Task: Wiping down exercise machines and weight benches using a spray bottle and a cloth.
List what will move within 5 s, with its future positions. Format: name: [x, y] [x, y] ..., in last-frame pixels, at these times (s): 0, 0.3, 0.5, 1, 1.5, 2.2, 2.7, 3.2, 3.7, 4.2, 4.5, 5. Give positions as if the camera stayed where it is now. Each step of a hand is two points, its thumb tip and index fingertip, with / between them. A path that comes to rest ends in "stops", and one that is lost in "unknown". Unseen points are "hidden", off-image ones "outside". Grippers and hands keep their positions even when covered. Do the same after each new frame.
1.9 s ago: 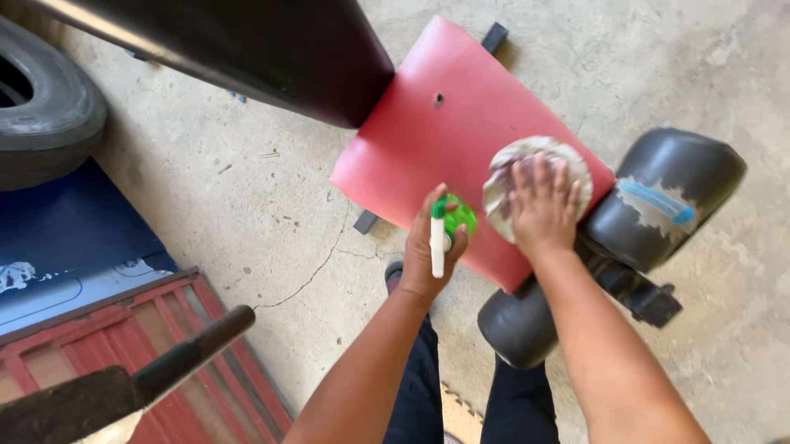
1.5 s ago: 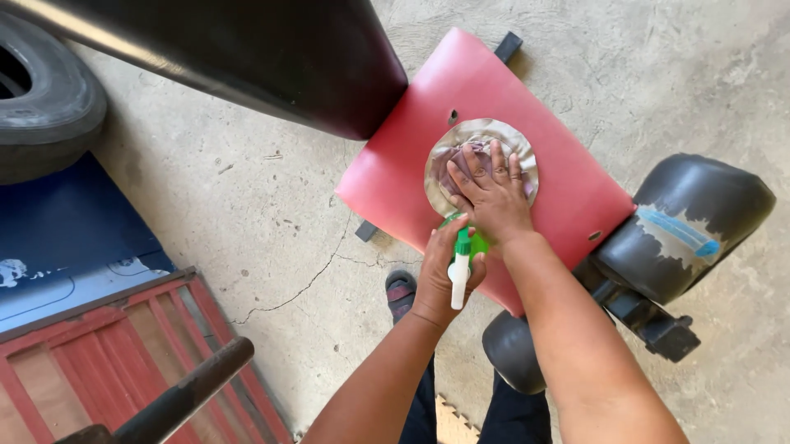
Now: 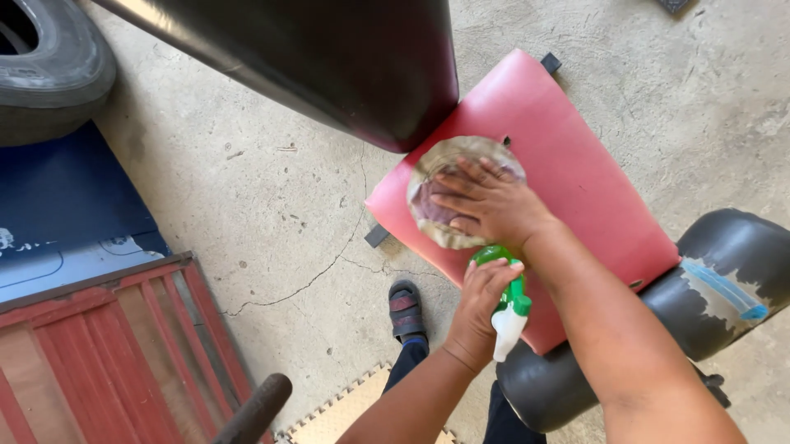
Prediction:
green spray bottle: [505, 296] [498, 290] [500, 288] [502, 298] [511, 297] [525, 296] [396, 288] [346, 301] [329, 298] [362, 302] [410, 319] [532, 351]
round grey and purple cloth: [464, 191] [524, 117] [479, 137] [581, 155] [572, 267] [629, 255] [530, 301] [383, 199] [406, 172] [496, 184] [555, 221] [544, 367]
left hand: [523, 310]/[519, 267] [520, 305]/[514, 263] [522, 305]/[516, 264] [522, 311]/[518, 269] [530, 310]/[528, 269] [542, 303]/[536, 268] [413, 292]/[387, 253] [358, 300]/[345, 262] [342, 298]/[329, 260] [374, 305]/[368, 268] [422, 319]/[422, 282] [540, 369]/[560, 321]
right hand: [453, 223]/[434, 191] [490, 134]/[505, 96] [444, 176]/[436, 140] [583, 144]/[606, 140] [532, 288]/[545, 260] [588, 274]/[615, 248] [507, 337]/[503, 311] [359, 235]/[349, 217] [376, 182]/[380, 155] [464, 220]/[474, 190] [502, 243]/[525, 213] [538, 393]/[531, 371]

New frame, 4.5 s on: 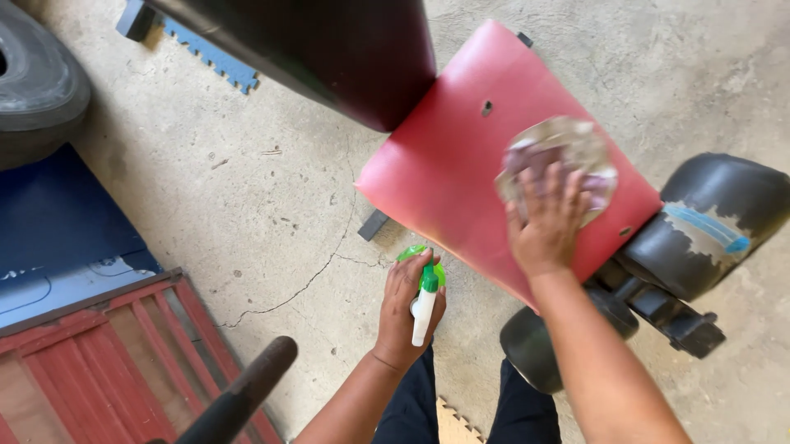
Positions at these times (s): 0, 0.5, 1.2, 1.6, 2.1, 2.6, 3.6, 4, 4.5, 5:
green spray bottle: [426, 291] [551, 300] [649, 325] [695, 318] [729, 290] [743, 241] outside outside outside outside
round grey and purple cloth: [557, 170] [574, 319] [618, 249] [684, 277] [693, 245] [751, 267] [778, 340] outside outside outside
left hand: [439, 290]/[431, 253] [563, 316]/[574, 264] [656, 337]/[681, 286] [698, 329]/[735, 278] [735, 300]/[769, 251] [745, 247]/[767, 196] outside outside outside unknown
right hand: [508, 203]/[525, 169] [572, 347]/[560, 326] [595, 268]/[611, 249] [668, 312]/[682, 289] [677, 281]/[676, 255] [742, 288]/[750, 263] outside/[770, 316] outside outside unknown

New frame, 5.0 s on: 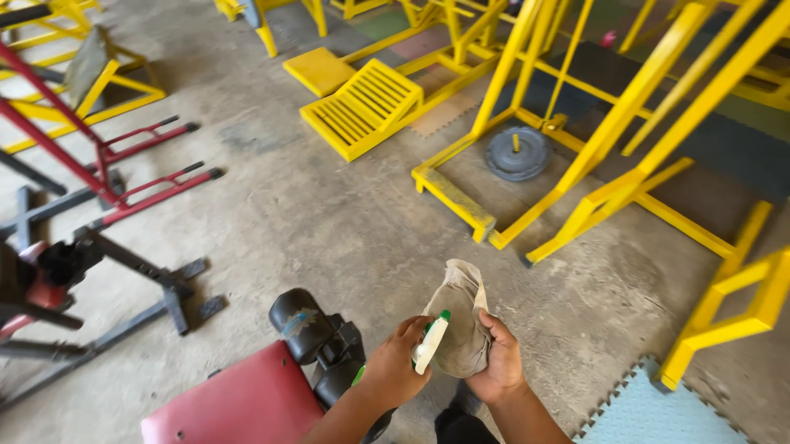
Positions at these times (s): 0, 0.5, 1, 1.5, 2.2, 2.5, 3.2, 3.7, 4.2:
green spray bottle: [427, 345] [441, 346] [528, 341] [669, 332] [665, 265] [688, 256] outside outside outside
round grey and purple cloth: [459, 318] [482, 331] [574, 334] [711, 326] [699, 266] [728, 265] outside outside outside
left hand: [429, 367]/[430, 317] [439, 369]/[451, 321] [525, 361]/[538, 316] [670, 356]/[674, 306] [663, 279]/[674, 240] [682, 266]/[703, 231] outside outside outside
right hand: [483, 312]/[457, 303] [518, 326]/[487, 308] [612, 336]/[585, 313] [754, 329]/[721, 309] [739, 273]/[711, 254] [772, 277]/[749, 255] outside outside outside

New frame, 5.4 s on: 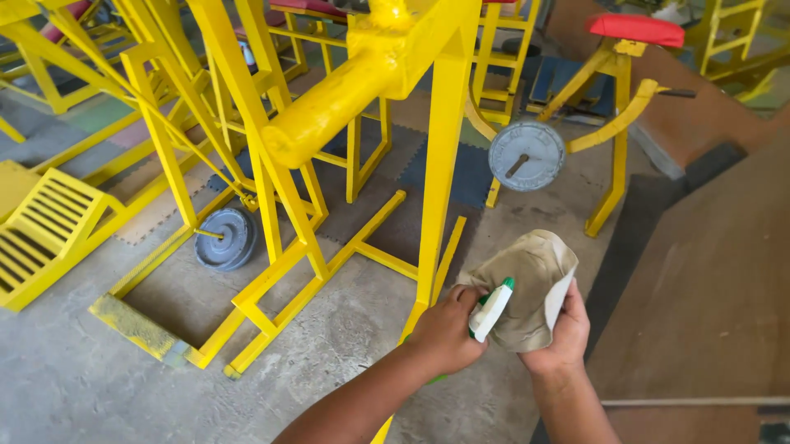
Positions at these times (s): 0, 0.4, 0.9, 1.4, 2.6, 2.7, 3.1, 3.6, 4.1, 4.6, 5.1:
green spray bottle: [486, 313] [501, 275] [471, 234] [451, 223] [496, 221] [492, 226] [474, 253] [483, 241] [509, 208] [519, 183] [528, 169]
round grey and purple cloth: [523, 290] [547, 261] [501, 216] [465, 201] [464, 199] [457, 207] [446, 232] [473, 197] [541, 34] [453, 27] [452, 30]
left hand: [484, 335]/[483, 292] [504, 292]/[497, 252] [474, 252]/[465, 216] [455, 241]/[443, 206] [512, 235]/[476, 218] [508, 240]/[473, 225] [492, 270]/[454, 253] [499, 254]/[463, 226] [523, 206]/[482, 176] [532, 178]/[493, 146] [541, 165]/[498, 131]
right hand: [566, 280]/[542, 263] [596, 244]/[553, 233] [524, 209]/[501, 204] [482, 192]/[463, 187] [477, 185]/[458, 191] [471, 192]/[454, 199] [459, 216]/[442, 224] [479, 194]/[458, 187] [531, 54]/[543, 25] [412, 79]/[428, 12] [444, 66]/[439, 25]

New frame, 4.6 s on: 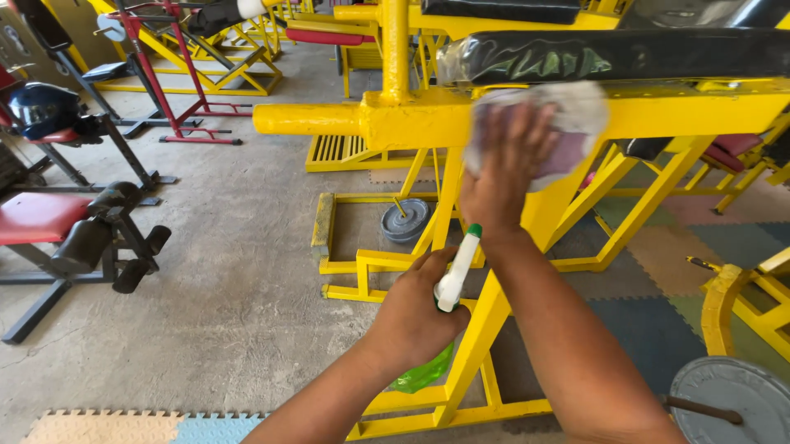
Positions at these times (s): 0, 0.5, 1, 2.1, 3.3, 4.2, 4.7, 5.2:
green spray bottle: [444, 300] [462, 296] [482, 285] [378, 271] [303, 297] [309, 291] [304, 291] [290, 295]
round grey and purple cloth: [538, 132] [569, 144] [536, 138] [462, 141] [336, 134] [367, 173] [352, 175] [344, 117]
left hand: [459, 309]/[456, 249] [477, 306]/[470, 240] [495, 297]/[486, 230] [396, 271]/[379, 210] [315, 291]/[290, 244] [321, 284]/[297, 234] [319, 283]/[292, 231] [304, 289]/[279, 235]
right hand: [472, 155]/[497, 102] [542, 173]/[548, 130] [517, 169]/[495, 134] [425, 173]/[421, 133] [285, 87]/[336, 100] [356, 208]/[334, 171] [389, 192]/[375, 141] [361, 124]/[366, 100]

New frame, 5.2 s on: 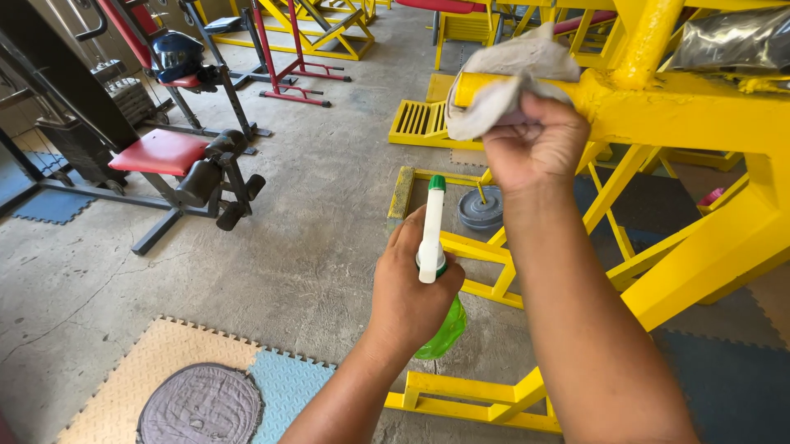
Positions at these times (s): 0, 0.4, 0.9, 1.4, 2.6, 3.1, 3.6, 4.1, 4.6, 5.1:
green spray bottle: [432, 265] [432, 269] [480, 275] [513, 282] [542, 299] [565, 305] [570, 308] [568, 305] [588, 310] [604, 321]
round grey and purple cloth: [510, 84] [505, 88] outside [634, 115] [606, 274] [728, 173] [730, 206] [619, 292] outside [686, 280]
left hand: [447, 262]/[430, 202] [447, 263]/[430, 207] [495, 274]/[481, 218] [529, 289]/[515, 227] [554, 307]/[544, 247] [577, 316]/[570, 253] [579, 317]/[578, 255] [577, 314]/[574, 256] [599, 320]/[595, 259] [613, 331]/[608, 271]
right hand: [532, 94]/[537, 67] [520, 113]/[531, 69] [719, 152]/outside [588, 161]/[585, 113] [604, 303]/[608, 293] [710, 200]/[720, 165] [666, 232]/[679, 196] [612, 331]/[600, 301] [736, 229]/[740, 192] [661, 279]/[722, 265]

